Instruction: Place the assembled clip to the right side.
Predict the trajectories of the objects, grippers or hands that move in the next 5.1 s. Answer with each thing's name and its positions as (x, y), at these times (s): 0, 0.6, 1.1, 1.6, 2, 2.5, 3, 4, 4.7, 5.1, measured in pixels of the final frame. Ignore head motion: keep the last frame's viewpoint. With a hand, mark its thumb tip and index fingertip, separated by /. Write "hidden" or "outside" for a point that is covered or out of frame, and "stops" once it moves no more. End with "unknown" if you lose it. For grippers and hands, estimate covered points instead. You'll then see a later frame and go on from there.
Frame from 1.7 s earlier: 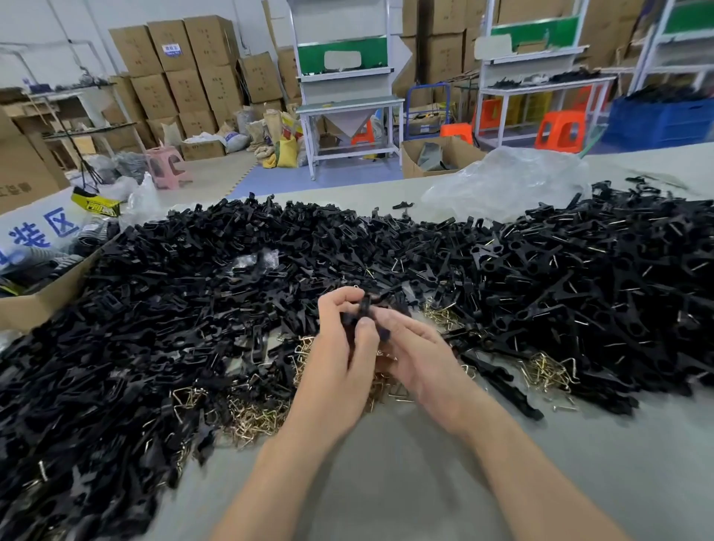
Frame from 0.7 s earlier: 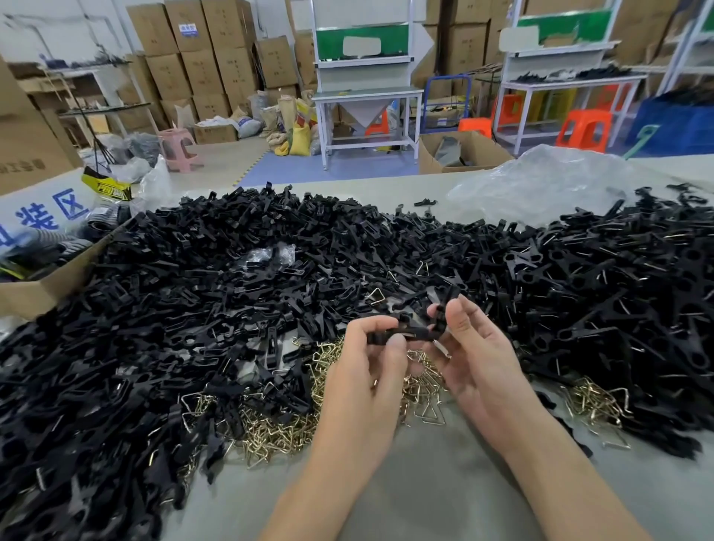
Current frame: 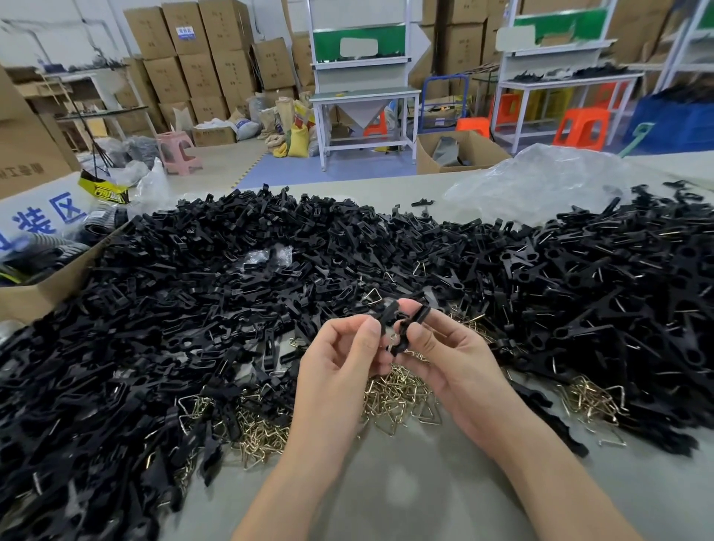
black plastic clip: (409, 329) (401, 327) (397, 335) (404, 328) (406, 318) (442, 299) (412, 313) (401, 319) (391, 329) (387, 338)
black plastic clip half: (385, 317) (385, 320) (392, 317) (398, 315) (402, 313) hidden hidden hidden hidden hidden
left hand: (376, 327)/(382, 325) (372, 327)/(381, 318) (378, 326)/(392, 322) (390, 337)/(398, 326) (390, 344)/(399, 318) (393, 376)/(375, 353) (365, 346)/(361, 331) (372, 337)/(379, 315) (359, 324)/(365, 324) (362, 330)/(363, 337)
right hand: (410, 329)/(394, 306) (393, 337)/(391, 308) (397, 348)/(388, 330) (407, 344)/(398, 326) (400, 332)/(386, 306) (430, 314)/(419, 298) (396, 328)/(391, 312) (394, 336)/(375, 319) (389, 342)/(381, 307) (390, 350)/(373, 318)

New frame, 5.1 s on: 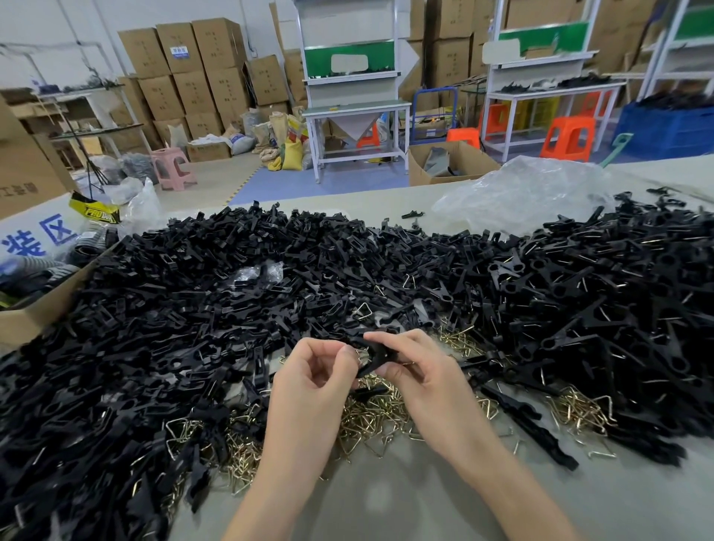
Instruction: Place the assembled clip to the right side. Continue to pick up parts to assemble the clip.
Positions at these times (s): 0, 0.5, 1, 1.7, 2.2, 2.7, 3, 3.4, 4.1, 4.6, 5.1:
black plastic clip: (375, 354) (371, 369) (353, 386) (365, 392) hidden hidden hidden hidden hidden hidden hidden
black plastic clip: hidden hidden hidden hidden hidden (310, 352) (313, 346) (323, 345) (377, 359) (389, 342) (383, 343)
black plastic clip half: hidden hidden hidden hidden hidden hidden hidden (321, 351) (345, 359) (318, 350) (348, 345)
left hand: (349, 347)/(350, 354) (371, 365)/(365, 376) (392, 382)/(384, 414) (389, 365)/(372, 426) (313, 363)/(303, 343) (298, 334)/(300, 372) (321, 345)/(329, 359) (334, 339)/(344, 326) (364, 351)/(371, 336) (337, 337)/(341, 314) (362, 353)/(357, 330)
right hand: (378, 365)/(360, 335) (383, 371)/(355, 343) (373, 393)/(332, 373) (358, 402)/(341, 370) (434, 318)/(418, 309) (400, 346)/(382, 331) (359, 370)/(350, 342) (341, 399)/(325, 363) (387, 341)/(380, 357) (376, 352)/(365, 336) (369, 360)/(362, 347)

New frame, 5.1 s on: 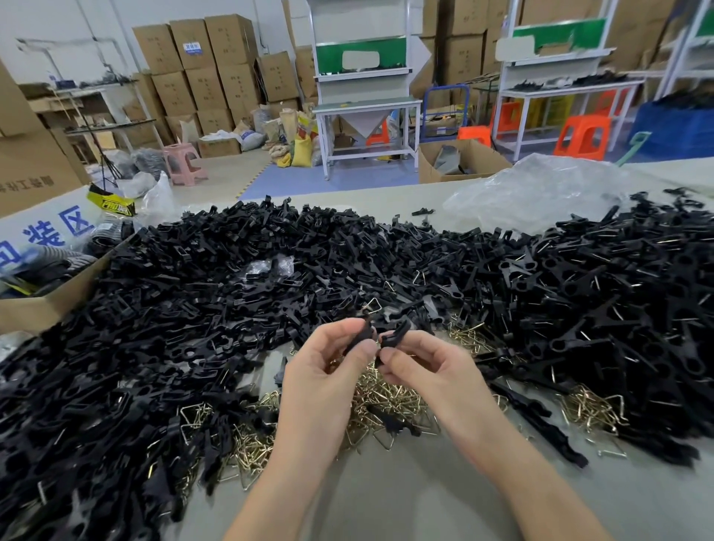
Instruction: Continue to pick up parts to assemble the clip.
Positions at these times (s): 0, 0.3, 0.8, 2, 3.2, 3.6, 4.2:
black plastic clip: (394, 337) (401, 331) (385, 339) (401, 327) (383, 354) stops
left hand: (373, 346)/(368, 324) (367, 340)/(373, 328) (362, 338)/(374, 327) (377, 374)/(368, 353) (358, 345)/(362, 353) stops
right hand: (380, 353)/(373, 340) (394, 347)/(384, 337) (382, 349)/(372, 328) (402, 345)/(408, 324) (379, 370)/(378, 339) (381, 370)/(379, 343) (386, 369)/(381, 345)

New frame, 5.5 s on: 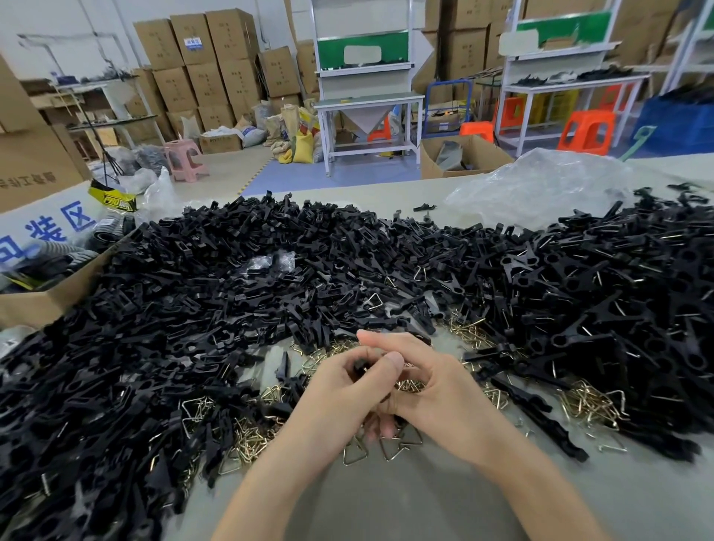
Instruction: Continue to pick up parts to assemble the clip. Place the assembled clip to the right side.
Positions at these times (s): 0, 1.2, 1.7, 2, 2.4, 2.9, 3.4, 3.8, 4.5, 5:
black plastic clip: hidden hidden (304, 303) (320, 321) (383, 347) (408, 337) (423, 341) (391, 330) (403, 328) (407, 342)
black plastic clip half: hidden hidden hidden hidden (354, 351) (347, 338) (361, 330) (381, 326) (393, 325) hidden
left hand: (401, 355)/(411, 375) (332, 322)/(303, 310) (309, 301)/(309, 288) (331, 315)/(326, 301) (367, 320)/(390, 325) (361, 323)/(378, 313) (371, 326)/(390, 311) (384, 335)/(386, 317) (394, 342)/(399, 339) (361, 330)/(378, 323)
right hand: (361, 394)/(351, 334) (439, 315)/(416, 311) (423, 326)/(407, 314) (417, 330)/(401, 316) (377, 351)/(366, 328) (414, 321)/(417, 336) (416, 318)/(392, 321) (398, 350)/(386, 318) (400, 349)/(398, 307) (420, 336)/(407, 321)

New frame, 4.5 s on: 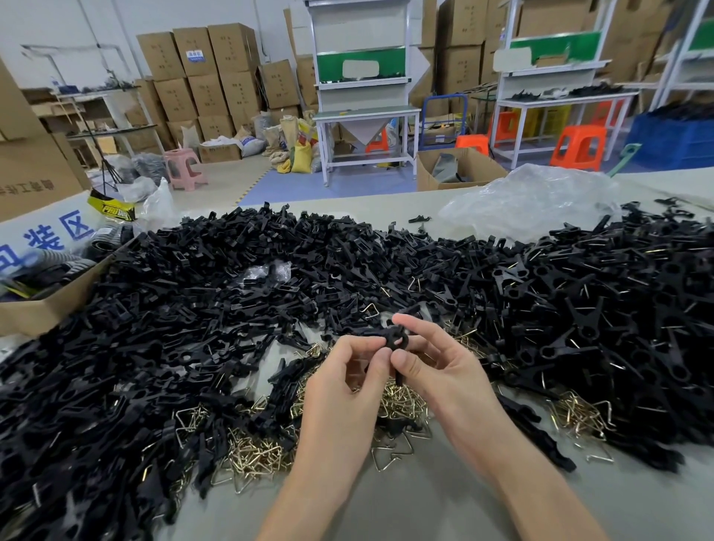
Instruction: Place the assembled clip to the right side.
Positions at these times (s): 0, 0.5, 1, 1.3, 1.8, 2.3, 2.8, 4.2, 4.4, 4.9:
black plastic clip: (395, 339) (398, 352) (410, 336) (410, 337) (399, 343) (397, 347) (387, 350) (343, 367) (349, 370) (351, 367)
left hand: (386, 353)/(390, 349) (353, 341)/(371, 333) (364, 366)/(366, 370) (354, 354)/(364, 347) (350, 358)/(360, 326) (346, 344)/(351, 322) (356, 345)/(351, 323) (365, 336)/(364, 378) (372, 342)/(378, 383) (384, 337)/(384, 364)
right hand: (391, 359)/(390, 318) (410, 347)/(398, 332) (420, 345)/(421, 332) (422, 345)/(422, 331) (407, 344)/(411, 333) (403, 351)/(407, 337) (395, 357)/(401, 344) (369, 370)/(352, 343) (366, 372)/(351, 344) (360, 377)/(349, 347)

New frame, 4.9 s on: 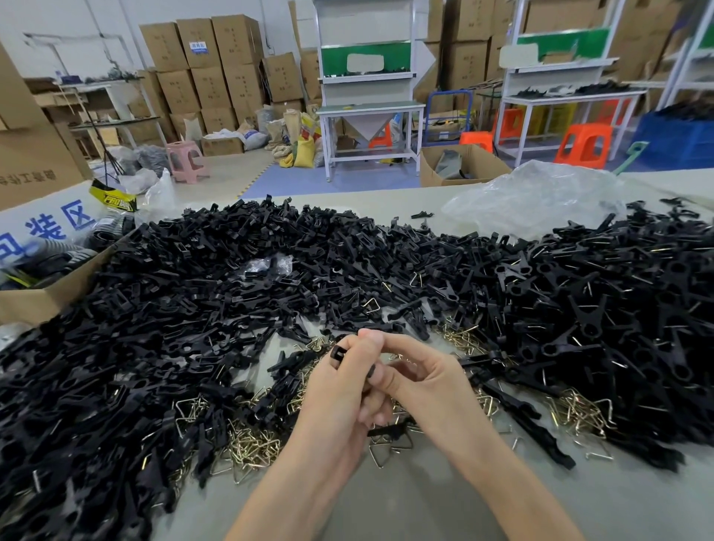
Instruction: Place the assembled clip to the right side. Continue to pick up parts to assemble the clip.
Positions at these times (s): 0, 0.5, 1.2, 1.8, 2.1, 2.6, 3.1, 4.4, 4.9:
black plastic clip: hidden hidden hidden (312, 348) (367, 349) (415, 349) (406, 344) (404, 336) (396, 338)
black plastic clip half: hidden hidden hidden hidden hidden (362, 348) (374, 334) (379, 334) (385, 333)
left hand: (385, 331)/(385, 358) (370, 327)/(389, 370) (325, 343)/(315, 319) (317, 343)/(313, 337) (376, 351)/(377, 334) (376, 346)/(381, 319) (376, 348)/(385, 316) (387, 339)/(388, 323) (390, 344)/(390, 334)
right hand: (360, 370)/(350, 340) (352, 380)/(349, 339) (507, 300)/(479, 300) (410, 333)/(395, 322) (390, 346)/(374, 328) (423, 339)/(416, 315) (403, 349)/(404, 311) (404, 344)/(401, 311) (402, 342)/(399, 305)

